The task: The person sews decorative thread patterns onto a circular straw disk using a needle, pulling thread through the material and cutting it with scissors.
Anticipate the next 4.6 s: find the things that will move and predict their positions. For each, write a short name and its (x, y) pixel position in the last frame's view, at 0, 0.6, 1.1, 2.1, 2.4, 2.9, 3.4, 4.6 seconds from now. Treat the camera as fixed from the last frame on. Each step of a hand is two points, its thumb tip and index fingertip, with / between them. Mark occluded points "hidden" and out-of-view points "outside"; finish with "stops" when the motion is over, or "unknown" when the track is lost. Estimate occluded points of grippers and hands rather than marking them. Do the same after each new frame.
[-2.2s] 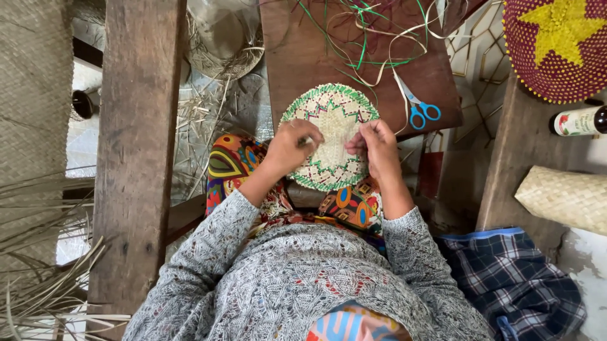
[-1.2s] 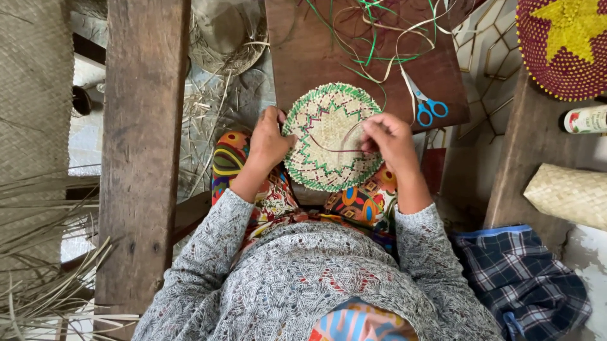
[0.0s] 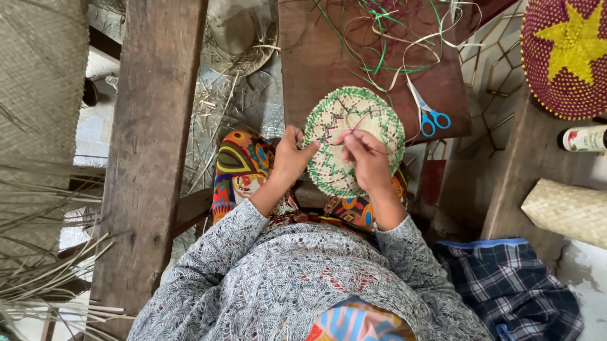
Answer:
round woven straw disk: (354, 141) (361, 160) stops
sewing needle: hidden hidden hidden hidden (357, 172) (390, 134) hidden (354, 126)
magenta thread strip: (349, 133) (343, 155) (343, 161) (343, 173) (351, 121) (355, 176) (360, 154) (353, 174)
left hand: (316, 142)/(300, 140) (344, 143)/(353, 136) (328, 45)/(338, 36) (317, 95)/(333, 95) (334, 97)/(347, 94) (321, 98)/(330, 98) (347, 121)/(359, 124) (329, 142)/(320, 139)
right hand: (348, 137)/(342, 135) (354, 138)/(351, 155) (359, 146)/(356, 165) (369, 142)/(341, 139) (355, 140)/(352, 148) (398, 118)/(395, 120) (407, 112)/(372, 128) (359, 129)/(359, 123)

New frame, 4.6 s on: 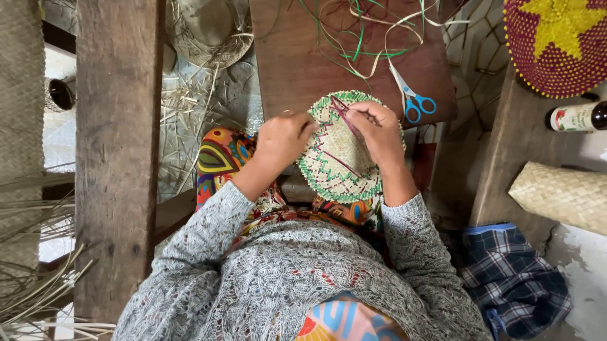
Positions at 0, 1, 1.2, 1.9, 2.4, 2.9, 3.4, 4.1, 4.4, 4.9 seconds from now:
round woven straw disk: (349, 147) (340, 129) (335, 131) (335, 130) (337, 125) (337, 128) (333, 131) (322, 144) (320, 144) (322, 139)
sewing needle: (340, 111) (357, 119) (345, 124) (344, 127) (343, 132) (344, 129) (338, 133) stops
magenta thread strip: (341, 161) (349, 155) (442, 166) (457, 172) (438, 221) (474, 205) (344, 166) (460, 172) (458, 175) (456, 170)
left hand: (316, 129)/(307, 127) (315, 140)/(314, 129) (310, 135)/(312, 128) (308, 135)/(311, 127) (304, 129)/(311, 131) (303, 129)/(312, 132) (315, 144)/(311, 135) (308, 134)/(311, 133) (306, 132)/(310, 133) (312, 146)/(312, 133)
right hand: (345, 114)/(345, 108) (375, 103)/(375, 109) (373, 105)/(373, 109) (377, 105)/(378, 112) (373, 119)/(376, 123) (385, 116)/(385, 120) (372, 120)/(374, 125) (359, 108)/(364, 114) (357, 110)/(362, 115) (362, 109)/(367, 113)

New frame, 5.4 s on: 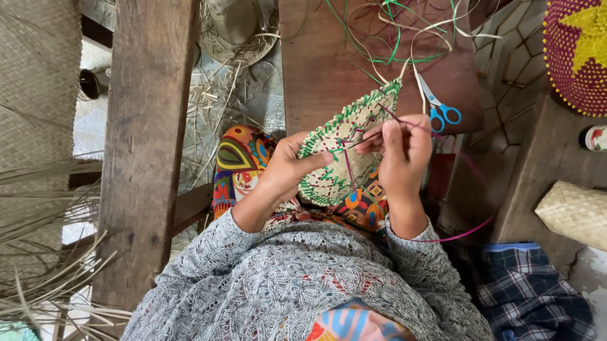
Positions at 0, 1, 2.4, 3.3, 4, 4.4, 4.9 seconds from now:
round woven straw disk: (347, 144) (359, 145) (357, 153) (355, 147) (357, 134) (343, 143) (343, 144)
sewing needle: (360, 142) (365, 143) (373, 139) (363, 142) (355, 137) (350, 140) (345, 141)
magenta thread strip: (469, 231) (485, 247) (511, 199) (489, 219) (454, 212) (480, 171) (360, 170)
left hand: (332, 155)/(332, 140) (340, 146)/(341, 143) (333, 136)/(345, 147) (331, 127)/(338, 147) (318, 131)/(322, 149) (325, 140)/(326, 148) (326, 139)/(327, 147)
right hand: (392, 122)/(397, 125) (384, 132)/(394, 131) (393, 119)/(394, 125) (381, 123)/(386, 125) (370, 125)/(373, 129) (369, 122)/(375, 122) (356, 131)/(362, 131)

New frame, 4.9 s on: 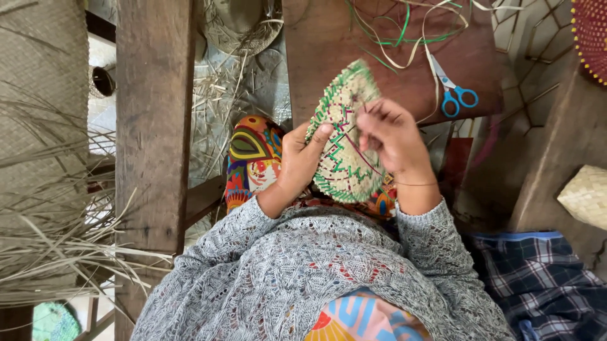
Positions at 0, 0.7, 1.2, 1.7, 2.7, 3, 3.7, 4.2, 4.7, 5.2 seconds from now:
round woven straw disk: (346, 133) (343, 92) (362, 97) (331, 70) (351, 69) (366, 74) (364, 84) (360, 77) (362, 73) (369, 98)
sewing needle: (349, 130) (334, 115) (345, 119) (344, 150) hidden hidden hidden hidden hidden hidden
magenta thread strip: (365, 159) (363, 119) (375, 125) (359, 86) (318, 184) (315, 183) (297, 193) (293, 196) (294, 195) (304, 161)
left hand: (328, 128)/(330, 137) (326, 111)/(326, 108) (340, 114)/(339, 117) (321, 107)/(325, 118) (331, 77)/(299, 88) (340, 75)/(320, 82) (336, 90)/(305, 99) (333, 87)/(299, 95) (327, 84)/(316, 85) (339, 88)/(331, 86)
right hand: (360, 118)/(366, 118) (353, 149)/(355, 147) (339, 154)/(351, 158) (333, 158)/(345, 151) outside/(307, 332) (278, 334)/(284, 323) outside/(247, 340) outside outside (284, 316)/(286, 310)

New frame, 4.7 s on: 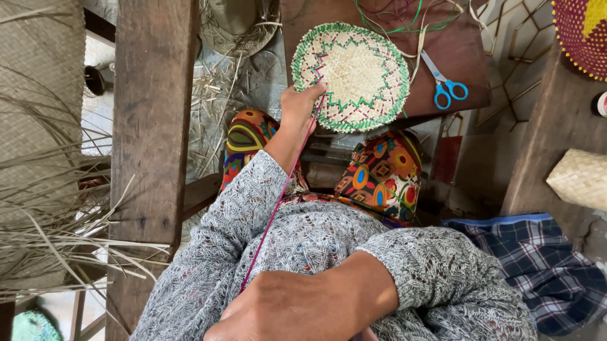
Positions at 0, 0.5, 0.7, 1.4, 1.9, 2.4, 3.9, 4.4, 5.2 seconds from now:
round woven straw disk: (350, 77) (357, 101) (342, 89) (325, 79) (327, 130) (326, 146) (326, 149) (326, 150) (328, 160)
sewing needle: hidden hidden hidden (333, 93) (340, 91) (351, 96) (340, 116) stops
magenta thread strip: (285, 189) (294, 155) (290, 114) (292, 82) (299, 102) (305, 113) (293, 114) (292, 113) (302, 119)
left hand: (316, 88)/(305, 89) (328, 92)/(320, 90) (304, 67)/(305, 77) (302, 92)/(287, 66) (308, 118)/(312, 95) (307, 123)/(317, 102) (322, 134)/(320, 116) (322, 134)/(318, 119) (330, 140)/(321, 125)
right hand: outside (275, 308)/(277, 303) (324, 119)/(323, 120) (334, 97)/(333, 98) (358, 61)/(362, 62) (376, 66)/(378, 67) (367, 93)/(374, 92) (366, 95)/(374, 96) (341, 89)/(348, 88)

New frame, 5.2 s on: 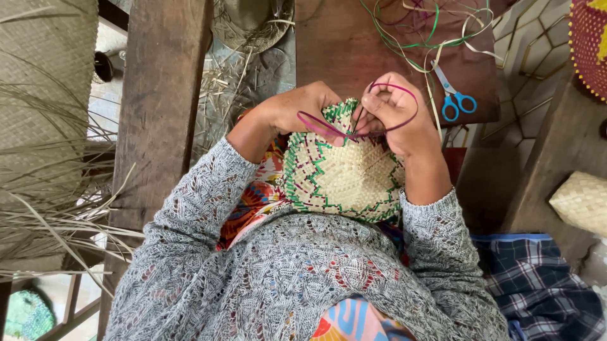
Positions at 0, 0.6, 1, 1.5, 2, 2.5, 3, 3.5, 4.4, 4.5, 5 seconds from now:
round woven straw disk: (344, 165) (342, 162) (345, 163) (344, 148) (357, 110) (344, 80) (320, 83) (327, 82) (347, 100) (346, 101) (358, 108)
sewing needle: (357, 123) (356, 125) (353, 124) (347, 119) (346, 112) hidden hidden hidden (352, 158) (353, 157) (359, 170)
magenta thread strip: (321, 121) (320, 119) (325, 118) (323, 109) (338, 78) (324, 84) (322, 106) (345, 121) (339, 113) (338, 114) (344, 126)
left hand: (348, 145)/(340, 129) (343, 142)/(345, 124) (347, 144)/(347, 126) (346, 125)/(344, 105) (341, 101)/(332, 81) (327, 91)/(315, 71) (300, 87)/(290, 81) (306, 93)/(288, 82) (328, 122)/(326, 119) (328, 120)/(326, 118) (330, 113)/(328, 117)
right hand: (362, 94)/(369, 94) (369, 98)/(378, 98) (365, 99)/(372, 86) (354, 105)/(369, 89) (350, 136)/(353, 135) (345, 156)/(351, 139) (366, 166)/(375, 166) (438, 217)/(431, 208) (339, 118)/(339, 124) (339, 116)/(339, 122) (353, 134)/(359, 135)

